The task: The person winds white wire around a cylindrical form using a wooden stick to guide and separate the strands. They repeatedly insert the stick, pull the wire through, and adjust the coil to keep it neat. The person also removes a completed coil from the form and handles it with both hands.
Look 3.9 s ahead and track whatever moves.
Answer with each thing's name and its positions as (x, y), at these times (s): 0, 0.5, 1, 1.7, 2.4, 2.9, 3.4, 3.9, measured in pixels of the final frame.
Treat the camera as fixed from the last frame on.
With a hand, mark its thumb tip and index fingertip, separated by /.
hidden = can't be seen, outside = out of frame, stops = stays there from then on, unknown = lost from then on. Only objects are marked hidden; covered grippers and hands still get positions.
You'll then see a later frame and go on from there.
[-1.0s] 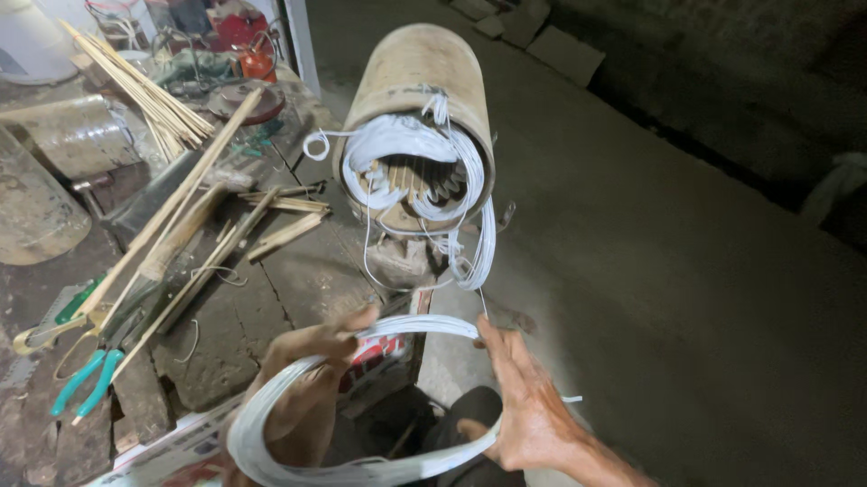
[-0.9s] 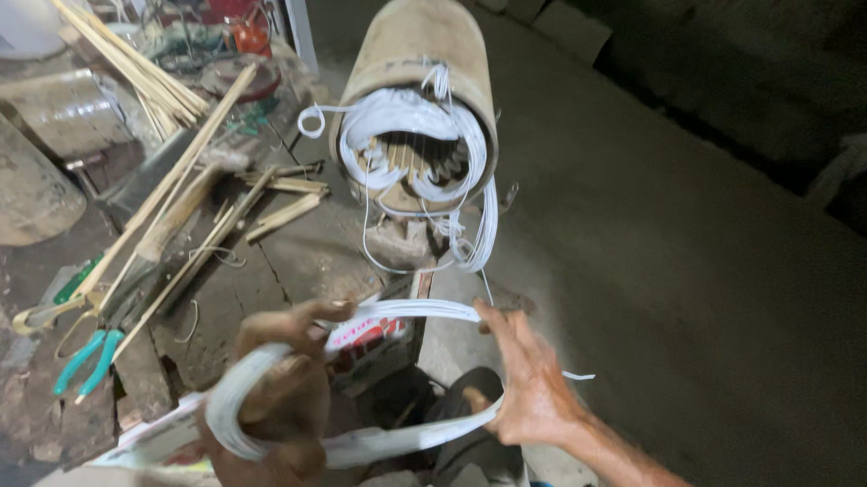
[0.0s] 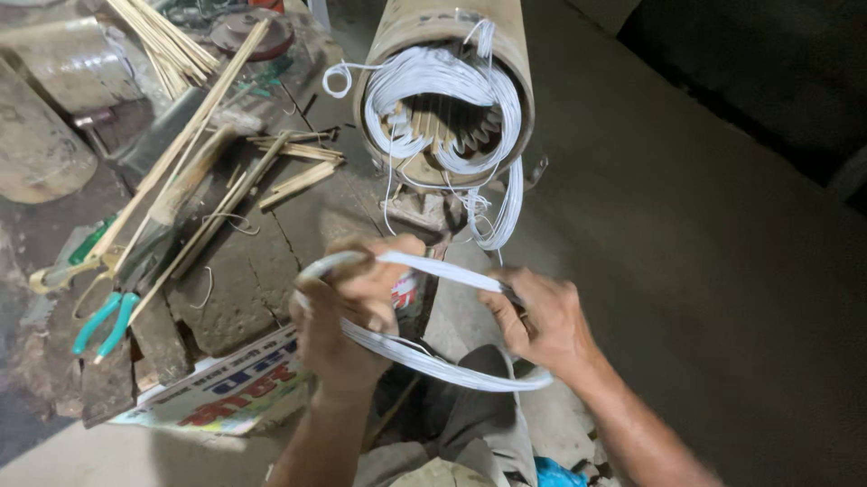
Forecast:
white wire coil: (423, 322) (404, 310) (379, 323) (548, 237) (550, 242) (518, 235) (481, 198) (447, 177)
cylindrical motor stator with white windings: (447, 74) (447, 74) (447, 74) (447, 74) (447, 57) stops
left hand: (323, 302)/(396, 260) (270, 287)/(325, 247) (196, 285)/(259, 276) (427, 212)/(422, 200) (466, 182)/(482, 161) (468, 213)/(464, 170) (454, 225)/(443, 161) (426, 208)/(411, 134)
right hand: (489, 297)/(493, 283) (440, 388)/(438, 327) (447, 389)/(455, 382) (552, 366)/(568, 372) (548, 364)/(560, 373) (513, 339)/(539, 354) (437, 245)/(455, 277) (403, 197)/(425, 214)

